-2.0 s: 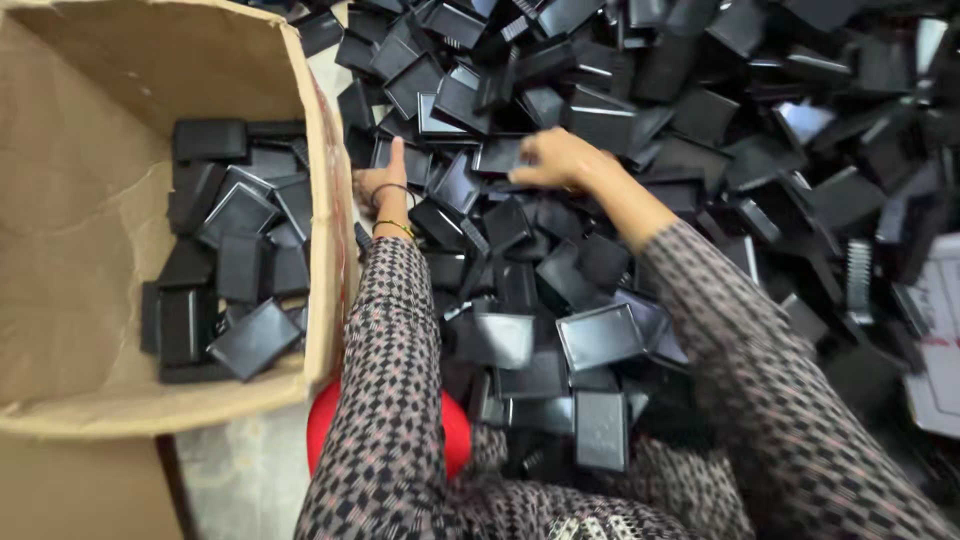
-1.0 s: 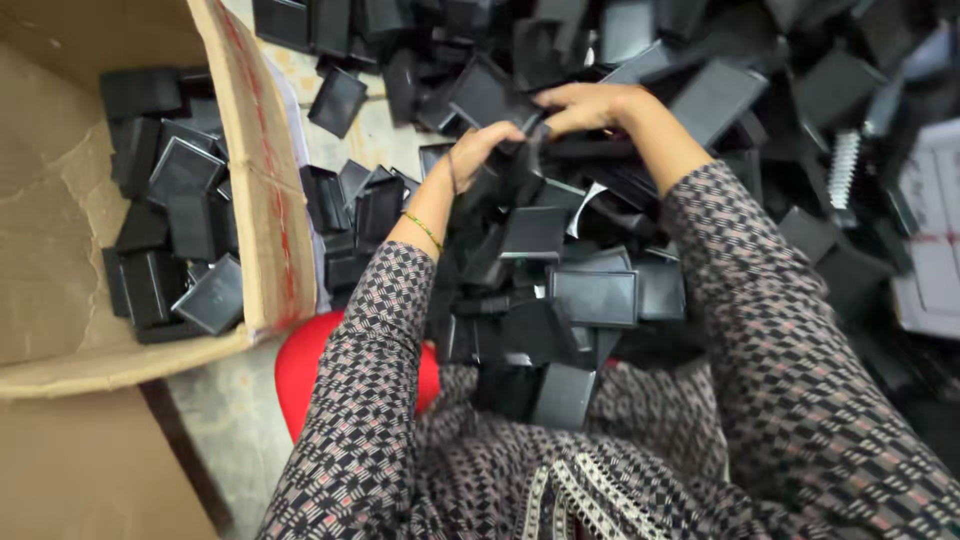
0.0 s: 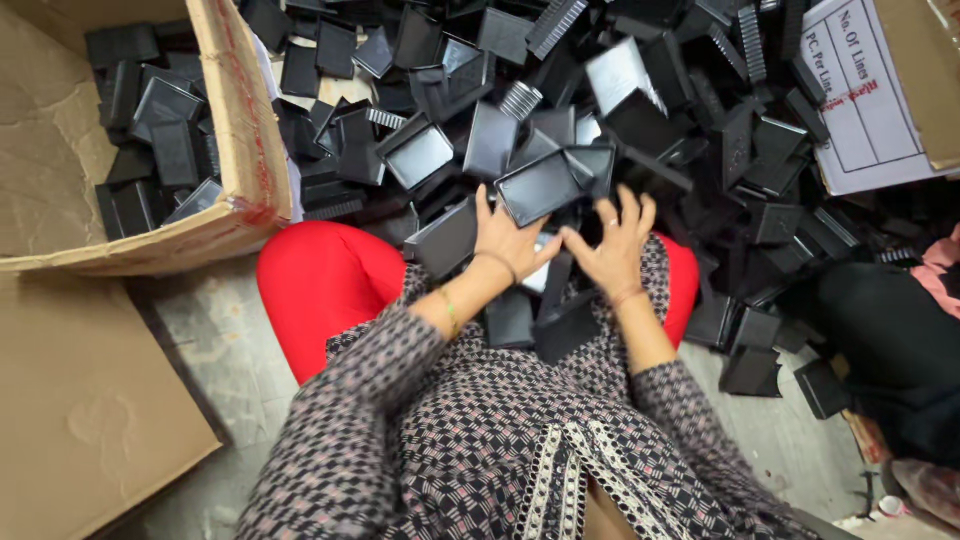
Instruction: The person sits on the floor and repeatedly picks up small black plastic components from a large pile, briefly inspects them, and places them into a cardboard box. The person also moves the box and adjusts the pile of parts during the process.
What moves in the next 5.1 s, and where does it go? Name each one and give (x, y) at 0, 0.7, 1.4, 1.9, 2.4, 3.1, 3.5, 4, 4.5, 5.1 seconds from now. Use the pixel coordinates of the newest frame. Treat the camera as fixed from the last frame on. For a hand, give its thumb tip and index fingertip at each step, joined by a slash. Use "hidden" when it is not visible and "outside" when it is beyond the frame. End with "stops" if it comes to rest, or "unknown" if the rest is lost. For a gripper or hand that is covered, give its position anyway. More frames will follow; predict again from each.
black plastic case half: hidden hidden (424, 295) (489, 271) (481, 266) (282, 171) (160, 180) stops
black plastic ribbed case cover: hidden (589, 178) (618, 179) (522, 216) (487, 262) (290, 166) (161, 177) stops
black plastic case half: hidden hidden hidden hidden hidden hidden hidden (425, 245) (489, 234) (476, 249)
glossy black plastic case half: hidden (559, 312) (559, 312) (559, 312) (559, 312) (559, 312) (559, 312) (544, 312) (502, 221) (477, 253)
left hand: (561, 243)/(554, 198) (507, 281)/(504, 237) (409, 256)/(405, 243) (502, 209)/(515, 206) (419, 204)/(471, 189) (269, 174)/(209, 192) (421, 229)/(399, 204) (408, 220)/(411, 182) (492, 237)/(493, 242) (476, 229)/(471, 197)
right hand: (564, 233)/(594, 196) (593, 214)/(602, 193) (580, 195)/(606, 190) (540, 277)/(596, 219) (489, 298)/(498, 256) (534, 267)/(551, 235) (594, 217)/(605, 195) (530, 336)/(541, 302) (494, 260)/(527, 212) (473, 295)/(491, 242)

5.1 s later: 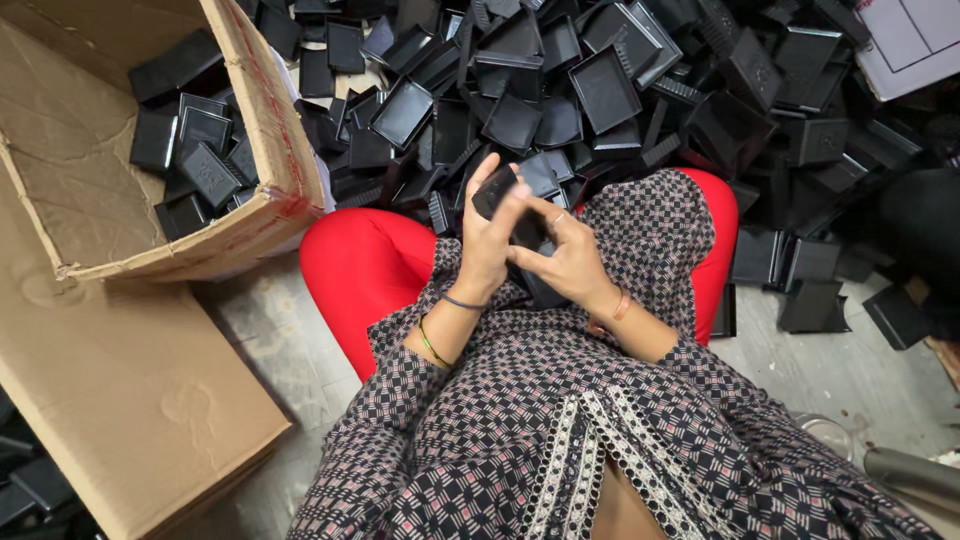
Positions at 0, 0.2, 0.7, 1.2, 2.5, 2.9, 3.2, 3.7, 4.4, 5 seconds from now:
black plastic case half: (507, 207) (500, 212) (526, 199) (184, 101) hidden hidden hidden hidden hidden hidden
glossy black plastic case half: (507, 202) (500, 207) (528, 196) (190, 98) hidden hidden hidden hidden hidden hidden
black plastic case half: (543, 289) (543, 289) (543, 289) (549, 270) (440, 205) (547, 198) (583, 184) (621, 162) (618, 157) (595, 169)
black plastic ribbed case cover: hidden hidden hidden hidden hidden (507, 156) (543, 159) (525, 183) (516, 177) (511, 184)
left hand: (504, 186)/(496, 158) (501, 203)/(489, 156) (501, 195)/(487, 179) (232, 124)/(142, 110) (377, 177)/(371, 185) (485, 162)/(495, 156) (499, 140)/(504, 155) (450, 135)/(498, 141) (509, 161)/(507, 120) (481, 165)/(482, 169)
right hand: (510, 252)/(521, 197) (534, 230)/(521, 208) (527, 246)/(526, 216) (544, 299)/(570, 270) (482, 134)/(475, 113) (536, 185)/(549, 159) (541, 204)/(582, 144) (538, 219)/(557, 171) (539, 202)/(537, 171) (541, 213)/(543, 189)

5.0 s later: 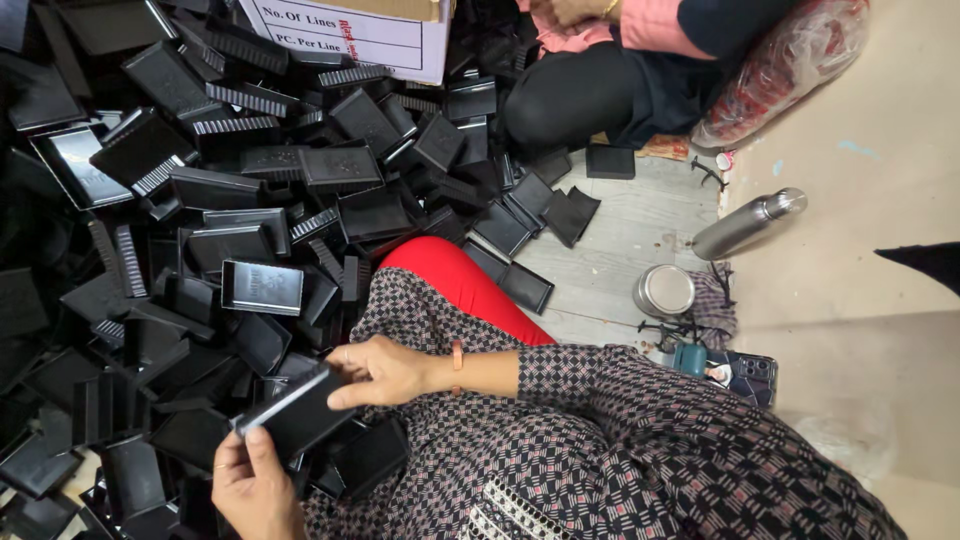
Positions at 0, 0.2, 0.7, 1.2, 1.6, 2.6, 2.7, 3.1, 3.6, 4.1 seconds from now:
black plastic case half: (297, 415) (297, 443) hidden hidden hidden hidden hidden hidden hidden hidden
black plastic ribbed case cover: (294, 411) (297, 440) hidden hidden hidden hidden hidden hidden hidden hidden
black plastic case half: hidden hidden hidden hidden (308, 399) (333, 436) (341, 433) (322, 422) (303, 427) (266, 498)
black plastic ribbed case cover: hidden hidden hidden hidden hidden (277, 314) (293, 366) (288, 390) (300, 423) (263, 494)
left hand: (255, 429)/(263, 424) (245, 451)/(256, 452) unknown
right hand: (337, 408)/(322, 383) (332, 435)/(316, 410) (372, 240)/(368, 222) (396, 295)/(383, 279) (341, 386)/(305, 378) (317, 325)/(313, 320) (319, 344)/(309, 336) (323, 427)/(285, 368) (337, 454)/(290, 422) (332, 467)/(299, 434)

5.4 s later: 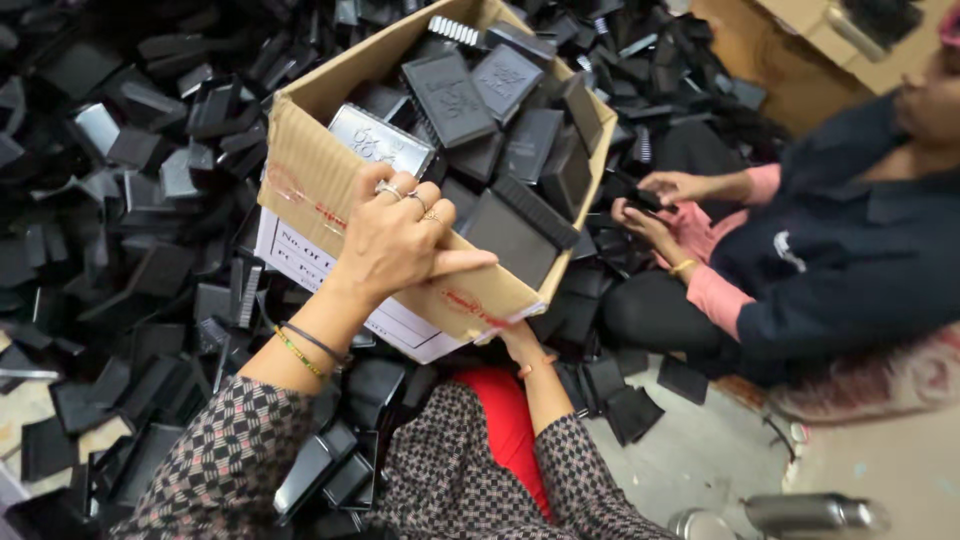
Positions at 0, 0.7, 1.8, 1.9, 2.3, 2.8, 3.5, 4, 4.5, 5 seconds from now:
cardboard box with white label: (435, 187) (399, 176) outside hidden hidden outside outside hidden outside (112, 79)
left hand: (489, 254)/(435, 228) (302, 190)/(290, 214) outside outside unknown
right hand: (484, 314)/(488, 288) (477, 276)/(466, 266) unknown

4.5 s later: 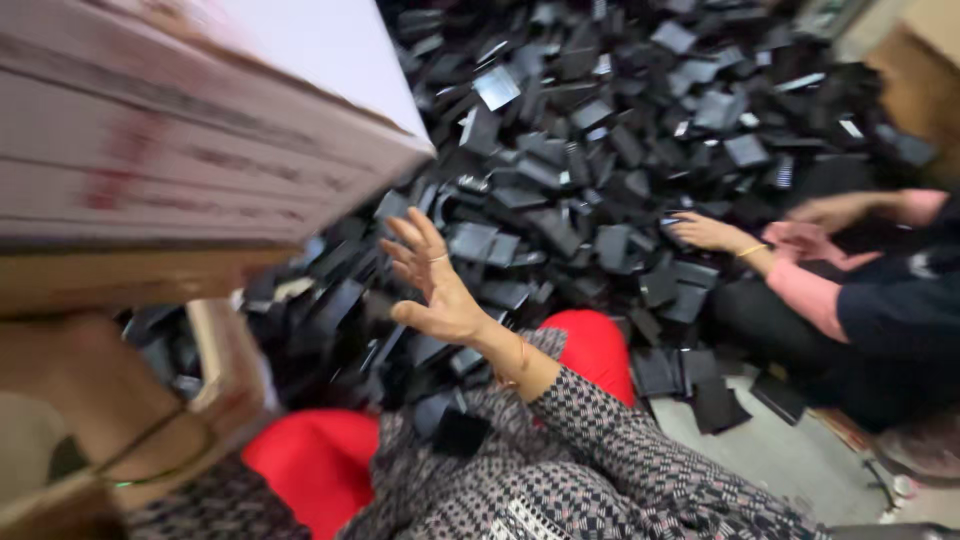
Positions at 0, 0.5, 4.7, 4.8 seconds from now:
cardboard box with white label: (187, 143) (382, 46) (564, 89) (655, 149)
left hand: outside (292, 145)/(339, 74) (386, 336)/(381, 331) (377, 326)/(374, 321)
right hand: (396, 315)/(415, 216) (546, 153)/(552, 115) (494, 100)/(498, 73) (471, 123)/(475, 111)

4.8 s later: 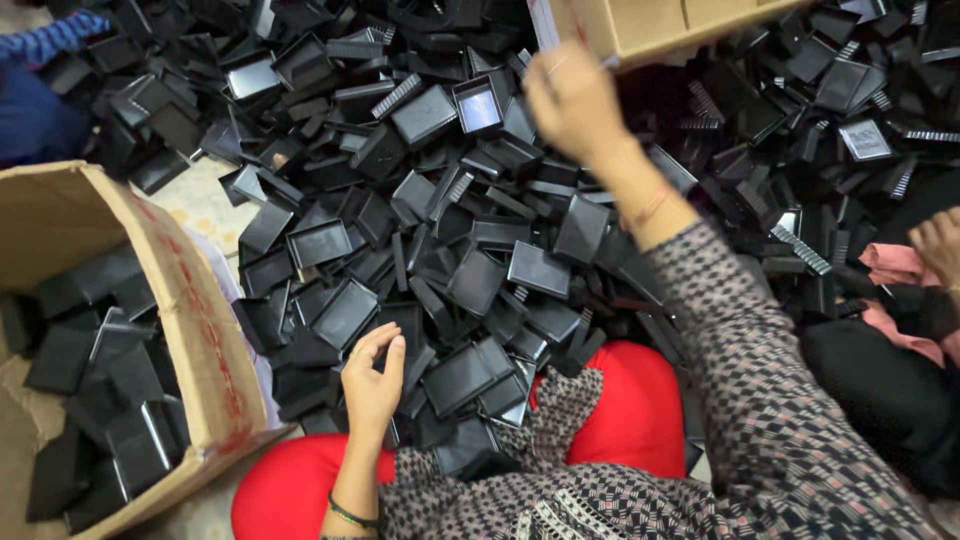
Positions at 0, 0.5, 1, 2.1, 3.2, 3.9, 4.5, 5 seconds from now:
black plastic case half: hidden hidden hidden hidden (382, 518) (456, 418) (461, 428) (340, 424)
black plastic ribbed case cover: hidden hidden hidden hidden (559, 278) (481, 408) (460, 423) (339, 419)
left hand: (400, 332)/(396, 323) (379, 134)/(353, 155) (396, 101)/(412, 116) (500, 320)/(453, 259) (360, 500)/(352, 465) (410, 389)/(436, 373) (476, 413)/(443, 379) (323, 417)/(290, 421)
right hand: (537, 82)/(543, 65) (510, 30)/(516, 33) (525, 86)/(529, 105) (510, 283)/(522, 226) (554, 299)/(573, 258) (486, 447)/(494, 395) (486, 460)/(484, 404) (439, 393)/(437, 361)

